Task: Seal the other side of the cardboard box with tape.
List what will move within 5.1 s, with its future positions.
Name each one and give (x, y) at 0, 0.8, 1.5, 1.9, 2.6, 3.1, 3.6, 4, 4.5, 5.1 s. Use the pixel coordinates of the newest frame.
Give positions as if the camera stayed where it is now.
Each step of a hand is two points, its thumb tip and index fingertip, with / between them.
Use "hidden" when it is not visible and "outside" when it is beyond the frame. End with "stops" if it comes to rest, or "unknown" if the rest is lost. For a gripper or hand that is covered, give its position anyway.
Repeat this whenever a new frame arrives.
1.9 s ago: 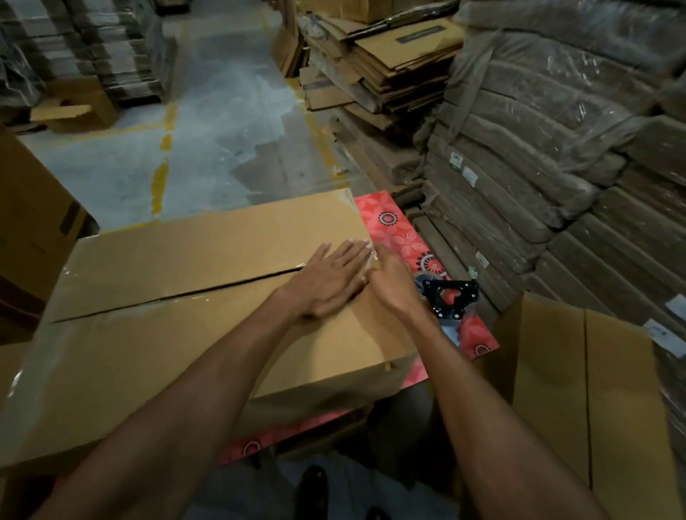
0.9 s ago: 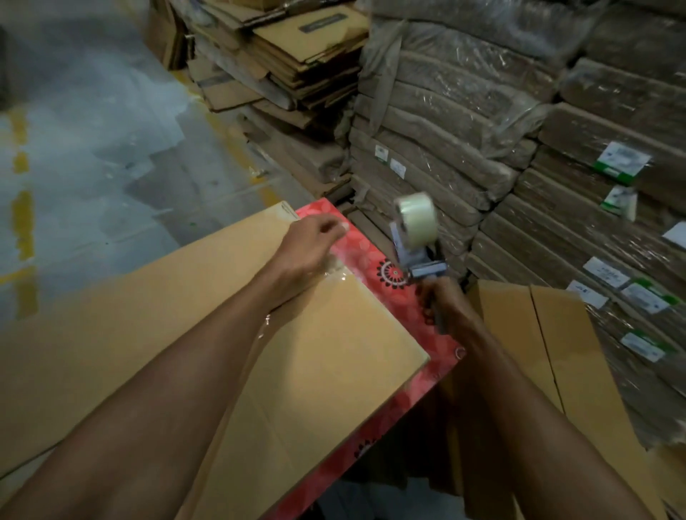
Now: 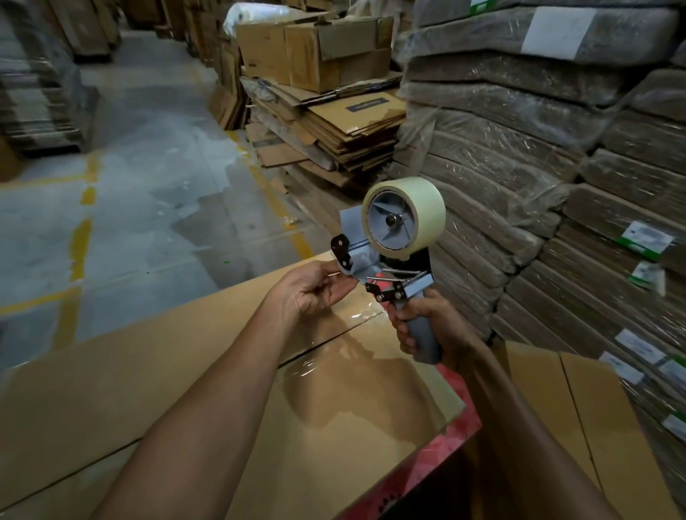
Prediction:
large wide cardboard box: (225, 407) (225, 407) (225, 407) (225, 407) (225, 407) (225, 407) (225, 407) (223, 393) (216, 395) (206, 392)
handheld tape dispenser: (394, 252) (420, 237) (391, 260) (378, 260) (373, 260) (370, 259) (388, 289) (371, 269) (413, 312) (412, 304)
left hand: (350, 272)/(354, 274) (340, 242)/(358, 260) (314, 239)/(317, 239) (317, 239)/(323, 244) (334, 246)/(334, 250) (331, 260)/(333, 258) (342, 255)/(340, 252) (333, 273)/(324, 242) (360, 273)/(342, 248) (347, 272)/(331, 248)
right hand: (396, 318)/(384, 311) (414, 302)/(415, 303) (396, 320)/(396, 320) (381, 311)/(382, 323) (379, 311)/(379, 319) (382, 313)/(383, 315) (408, 353)/(414, 355) (392, 327)/(396, 329) (439, 376)/(447, 379) (450, 370)/(458, 373)

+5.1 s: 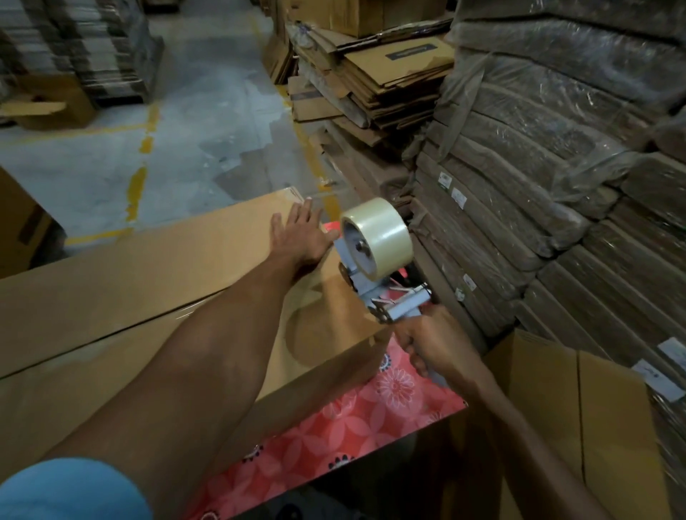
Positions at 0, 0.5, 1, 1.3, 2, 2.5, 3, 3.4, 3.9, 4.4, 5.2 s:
handheld tape dispenser: (381, 268) (399, 283) (433, 338) (433, 347) (430, 329) (409, 343) (423, 337) stops
left hand: (329, 230)/(318, 203) (356, 272)/(351, 268) (388, 275)/(379, 287) (390, 310)/(372, 316) (403, 347)/(384, 336) (400, 353)/(391, 327) (289, 205)/(291, 200) (288, 206)/(292, 200) (308, 254)/(316, 228) (328, 271)/(329, 243) (336, 304)/(338, 273)
right hand: (404, 342)/(404, 347) (413, 369)/(415, 366) (443, 439)/(444, 431) (432, 446)/(436, 446) (422, 389)/(429, 393) (418, 351)/(423, 356) (294, 229)/(295, 221) (293, 242)/(301, 218) (307, 274)/(317, 245) (332, 338)/(344, 299) (312, 395)/(382, 377)

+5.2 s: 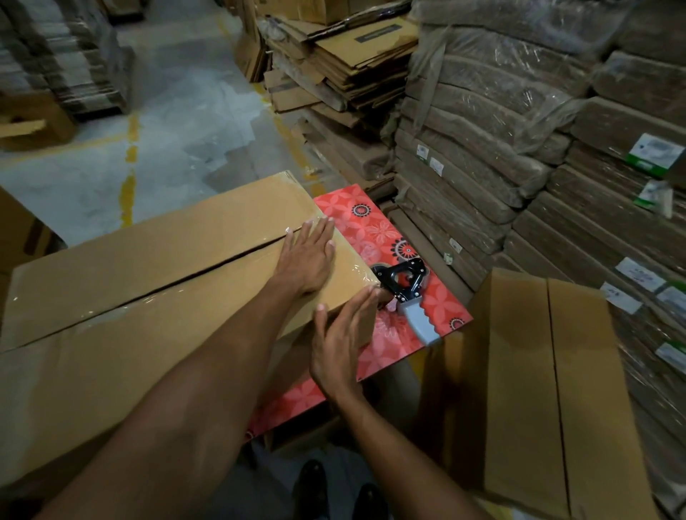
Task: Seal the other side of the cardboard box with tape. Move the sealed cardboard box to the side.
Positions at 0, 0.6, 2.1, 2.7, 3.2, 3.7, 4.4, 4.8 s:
large wide cardboard box: (177, 306) (177, 306) (185, 314) (98, 322) outside outside outside outside
left hand: (331, 241)/(330, 218) (286, 294)/(288, 265) (5, 468)/(29, 461) outside outside outside outside (363, 350)/(368, 348)
right hand: (320, 303)/(373, 285) (316, 306)/(370, 286) (335, 278)/(361, 253) (279, 241)/(305, 232) outside outside outside (424, 346)/(413, 341)

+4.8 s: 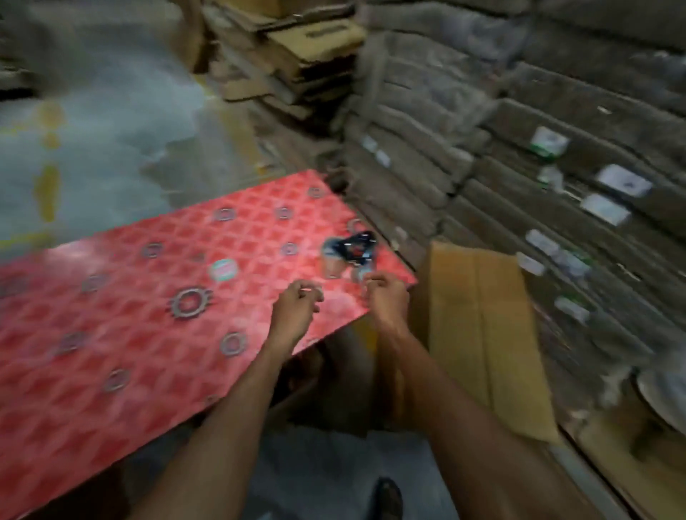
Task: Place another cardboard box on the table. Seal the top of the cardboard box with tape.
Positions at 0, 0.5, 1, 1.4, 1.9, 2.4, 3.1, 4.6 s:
handheld tape dispenser: (352, 253) (352, 253) (352, 253) (352, 253) (352, 253) (352, 253) (349, 254) (195, 146)
narrow cardboard box: (480, 332) (489, 327) (523, 287) (486, 190) (235, 139) (203, 254) (208, 246) (289, 258)
left hand: (318, 297)/(322, 294) (462, 403)/(445, 395) (485, 302)/(466, 299) (442, 191)/(413, 186) (173, 204)/(121, 208) (155, 326)/(112, 333) (181, 257)/(123, 231) (154, 170)/(145, 170)
right hand: (370, 291)/(361, 285) (518, 405)/(533, 406) (568, 318)/(582, 322) (547, 226)/(556, 228) (319, 173)/(339, 159) (273, 273)/(294, 257) (349, 279)/(362, 284) (194, 185)/(198, 182)

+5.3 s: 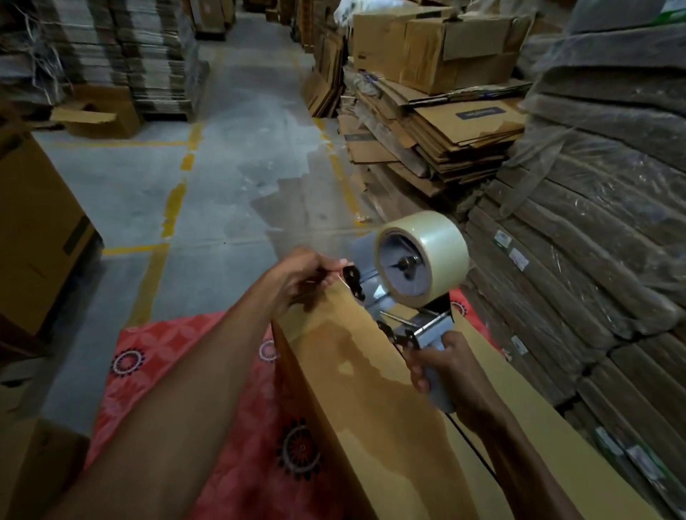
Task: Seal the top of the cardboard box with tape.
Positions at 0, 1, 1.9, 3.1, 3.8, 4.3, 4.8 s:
handheld tape dispenser: (409, 289) (382, 275) (375, 276) (414, 312) (429, 349) (411, 322) (441, 368)
narrow cardboard box: (439, 418) (439, 418) (439, 418) (439, 418) (410, 401) (397, 395) (391, 389)
left hand: (336, 269)/(338, 274) (337, 247)/(337, 248) (334, 267)/(335, 269) (347, 284)/(341, 274) (343, 262)/(331, 247) (335, 292)/(323, 242) (385, 334)/(351, 273)
right hand: (408, 358)/(406, 360) (385, 326)/(387, 332) (383, 331)/(387, 335) (423, 375)/(425, 378) (440, 423)/(445, 426) (419, 388)/(417, 390) (457, 448)/(458, 448)

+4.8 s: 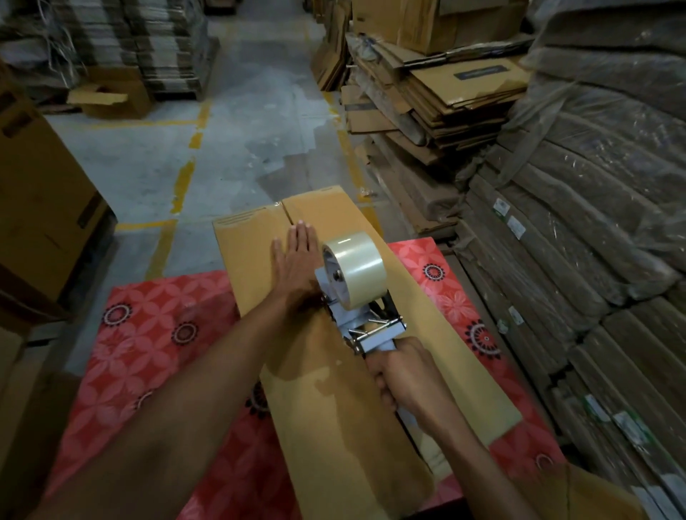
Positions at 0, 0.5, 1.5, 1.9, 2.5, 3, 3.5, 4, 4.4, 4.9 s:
handheld tape dispenser: (359, 300) (369, 323) (375, 331) (377, 334) (395, 389) (405, 414) (413, 417) (478, 392) (470, 399) (473, 392)
narrow cardboard box: (348, 338) (336, 325) (321, 307) (315, 298) (309, 294) (309, 319) stops
left hand: (339, 284)/(308, 226) (330, 243)/(301, 216) (332, 248)/(307, 229) (339, 320)/(327, 254) (341, 266)/(314, 243) (373, 333)/(346, 284) (373, 337)/(346, 287) (377, 399)/(351, 317) (379, 398)/(341, 318) (278, 273)/(272, 255)
right hand: (372, 373)/(373, 373) (387, 404)/(388, 409) unknown

